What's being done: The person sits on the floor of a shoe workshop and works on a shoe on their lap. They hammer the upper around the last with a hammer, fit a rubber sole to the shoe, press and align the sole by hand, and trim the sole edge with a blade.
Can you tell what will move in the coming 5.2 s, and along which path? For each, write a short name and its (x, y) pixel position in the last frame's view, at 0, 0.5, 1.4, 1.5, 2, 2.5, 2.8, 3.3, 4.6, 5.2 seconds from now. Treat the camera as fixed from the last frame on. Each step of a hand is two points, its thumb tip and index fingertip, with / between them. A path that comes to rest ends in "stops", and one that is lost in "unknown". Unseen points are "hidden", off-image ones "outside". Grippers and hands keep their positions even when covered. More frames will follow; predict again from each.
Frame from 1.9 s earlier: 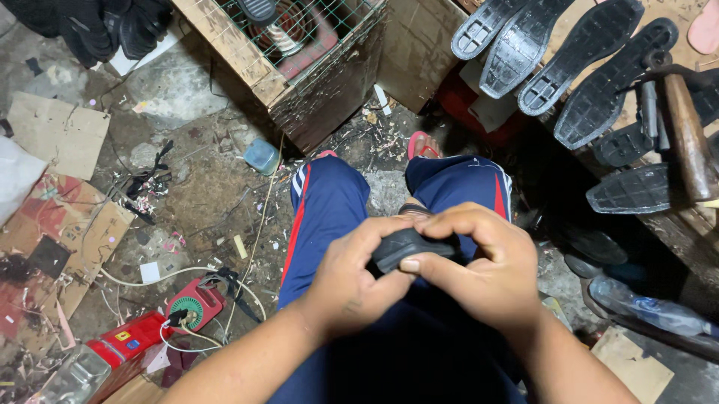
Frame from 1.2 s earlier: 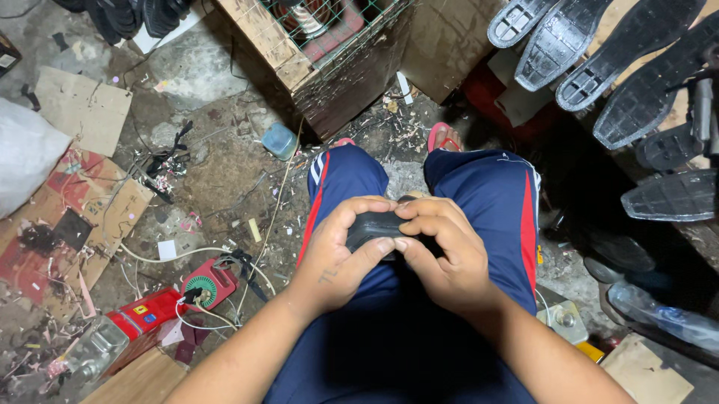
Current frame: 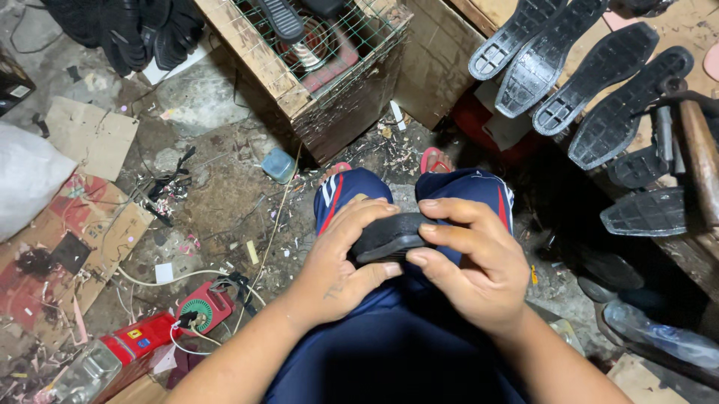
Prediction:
black sandal with brown straps: (393, 236) (396, 232) (399, 232) (400, 230) (397, 234) (403, 235) (404, 231) (408, 241) (406, 223) (402, 218)
left hand: (396, 271)/(390, 212) (405, 267)/(396, 211) (442, 252)/(443, 213) (443, 252)/(440, 214) (448, 252)/(446, 215) (463, 257)/(454, 219) (464, 255)/(450, 217) (456, 264)/(451, 227) (368, 241)/(361, 205) (372, 234)/(366, 206)
right hand: (417, 258)/(428, 230) (425, 246)/(438, 231) (459, 243)/(468, 215) (455, 242)/(461, 215) (457, 235)/(464, 225) (469, 253)/(478, 229) (471, 244)/(481, 233) (469, 260)/(492, 227) (418, 234)/(432, 198) (383, 232)/(388, 222)

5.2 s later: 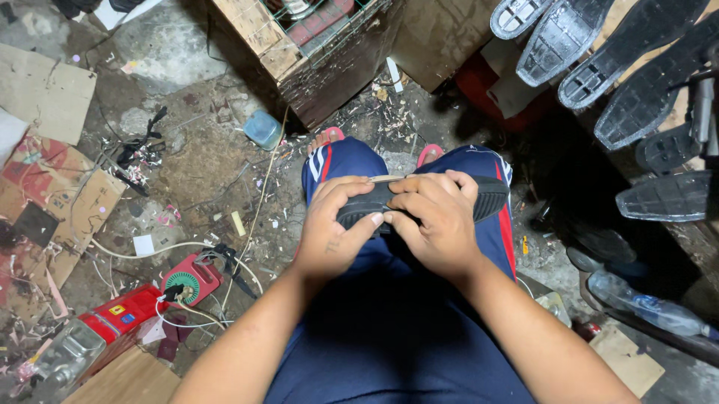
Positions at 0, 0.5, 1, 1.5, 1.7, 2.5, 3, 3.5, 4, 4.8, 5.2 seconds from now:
black sandal with brown straps: (410, 202) (404, 202) (405, 204) (417, 204) (416, 195) (428, 187) (429, 185) (426, 194) (431, 194) (404, 244) (401, 245)
wooden-handled hammer: (715, 107) (715, 107) (715, 107) (715, 107) outside (652, 311) (476, 229) (697, 272) (539, 215) (541, 256) (489, 236)
left hand: (375, 218)/(369, 187) (376, 211)/(367, 189) (376, 226)/(366, 199) (370, 210)/(361, 185) (367, 193)/(363, 173) (384, 171)/(380, 167) (387, 172)/(379, 168) (379, 176)/(375, 170) (380, 220)/(374, 167) (374, 183)/(385, 167) (373, 188)/(380, 176)
right hand: (388, 217)/(394, 207) (407, 221)/(414, 197) (402, 219)/(417, 206) (526, 183)/(559, 159) (689, 165)/outside (516, 285)/(525, 240) (472, 267)/(487, 248) (585, 284)/(572, 273) (534, 264)/(523, 267) (515, 258)/(506, 236) (456, 239)/(458, 246)

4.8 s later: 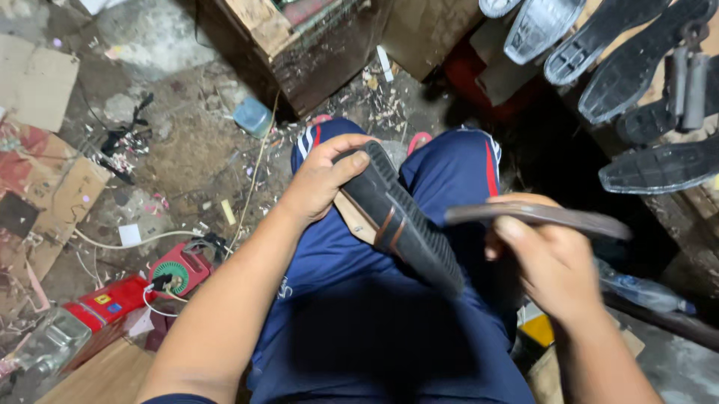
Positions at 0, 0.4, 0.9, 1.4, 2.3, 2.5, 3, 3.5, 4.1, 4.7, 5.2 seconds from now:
black sandal with brown straps: (397, 218) (393, 220) (392, 211) (391, 214) (396, 211) (392, 213) (389, 211) (389, 213) (365, 203) (345, 206) (355, 145)
wooden-handled hammer: (528, 222) (471, 203) (464, 192) (438, 145) (461, 135) (435, 114) (437, 126) (464, 142) (473, 181) (404, 267) (411, 206)
left hand: (367, 157)/(377, 142) (366, 163)/(373, 152) (375, 152)/(377, 155) (383, 157)/(378, 158) (370, 134)/(369, 162) (368, 143)/(374, 162) (364, 146)/(366, 169) (388, 211)/(371, 169) (385, 238)/(365, 177) (318, 202)/(349, 208) (355, 182)/(339, 162)
right hand: (504, 223)/(494, 204) (447, 210)/(449, 218) (438, 194)/(442, 201) (407, 178)/(426, 176) (425, 165)/(437, 173) (401, 162)/(415, 164) (405, 172)/(424, 156) (438, 193)/(443, 170) (440, 203)/(447, 184) (380, 287)/(407, 266) (398, 218)/(417, 215)

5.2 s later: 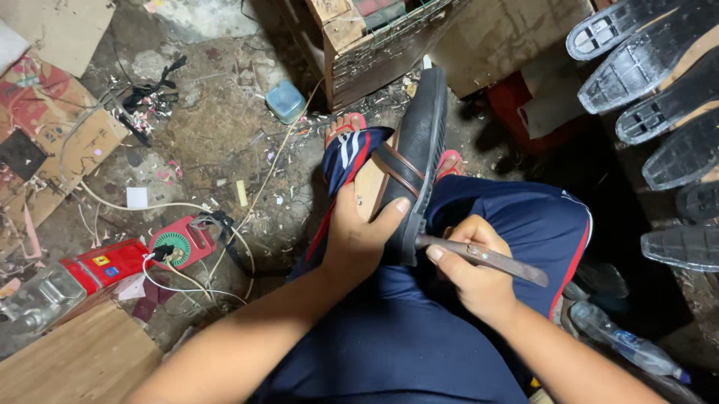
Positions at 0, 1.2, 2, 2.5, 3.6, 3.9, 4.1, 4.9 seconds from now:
black sandal with brown straps: (408, 166) (413, 162) (431, 168) (392, 223) (389, 220) (397, 232) (397, 227) (399, 226)
wooden-handled hammer: (474, 254) (464, 247) (482, 250) (501, 245) (452, 202) (485, 243) (478, 237) (482, 213)
left hand: (401, 205)/(386, 179) (414, 204)/(394, 169) (426, 237)/(386, 184) (403, 176)/(395, 152) (393, 159)/(387, 135) (391, 130)/(411, 135) (377, 127)/(410, 148) (400, 133)/(406, 140)
right hand: (435, 248)/(455, 248) (429, 220)/(455, 219) (434, 265)/(473, 209) (466, 250)/(467, 239) (418, 221)/(436, 218) (437, 248)/(455, 235) (432, 239)/(457, 224) (431, 209)/(459, 196)

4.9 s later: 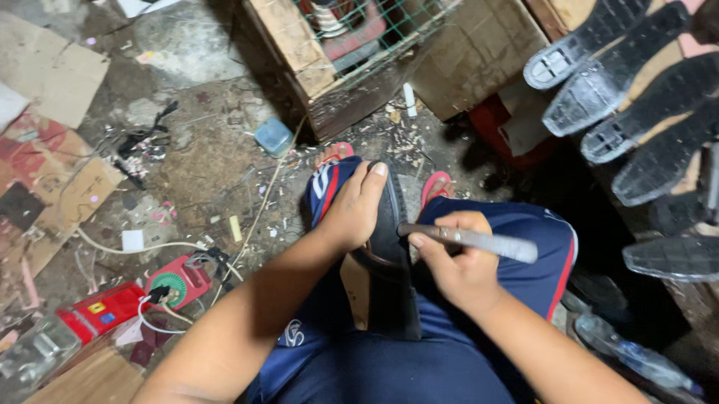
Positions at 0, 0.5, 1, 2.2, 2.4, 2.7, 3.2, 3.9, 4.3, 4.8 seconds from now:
black sandal with brown straps: (384, 256) (390, 257) (390, 254) (427, 247) (424, 247) (417, 263) (408, 274) (433, 263) (424, 262) (423, 262)
wooden-handled hammer: (463, 239) (475, 232) (456, 162) (590, 358) (530, 344) (516, 285) (569, 306) (539, 315) (566, 308) (525, 267)
left hand: (377, 167)/(386, 171) (383, 161)/(399, 171) (385, 162)/(398, 170) (449, 281)/(448, 207) (425, 273)/(448, 204) (431, 293)/(432, 218) (426, 318)/(433, 236) (460, 321)/(478, 262) (462, 320)/(474, 285) (454, 316)/(467, 282)
right hand: (414, 238)/(439, 224) (436, 232)/(456, 222) (415, 164)/(432, 161) (512, 318)/(570, 320) (466, 311)/(503, 307) (505, 289)/(507, 267) (503, 306)/(535, 286) (498, 331)/(519, 288) (530, 308)/(537, 296) (475, 292)/(488, 279)

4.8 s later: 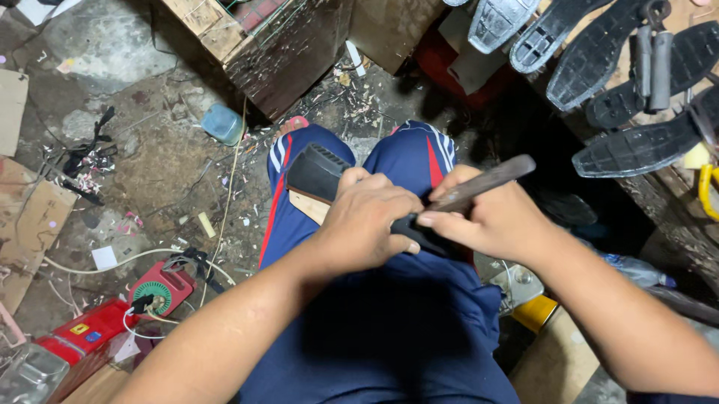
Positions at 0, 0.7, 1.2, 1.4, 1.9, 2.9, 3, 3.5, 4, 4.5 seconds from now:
black sandal with brown straps: (373, 206) (367, 199) (387, 213) (376, 208) (365, 209) (371, 218) (377, 215) (377, 168) (393, 169) (394, 177)
wooden-handled hammer: (474, 191) (510, 212) (485, 191) (482, 189) (420, 153) (423, 157) (368, 165) (446, 204) (423, 206) (521, 219)
left hand: (413, 253)/(419, 216) (415, 248)/(424, 187) (359, 182)/(355, 145) (334, 151)/(321, 146) (336, 149)/(324, 145) (342, 163)/(331, 149) (344, 167)/(326, 155) (312, 173)/(303, 154) (343, 181)/(324, 160) (341, 184)/(325, 163)
right hand: (431, 226)/(442, 210) (464, 229)/(477, 214) (431, 218)/(448, 202) (429, 218)/(447, 201) (385, 200)/(407, 184) (358, 202)/(368, 173) (343, 206)/(350, 182) (445, 258)/(451, 238) (424, 247)/(438, 214) (464, 275)/(478, 236)

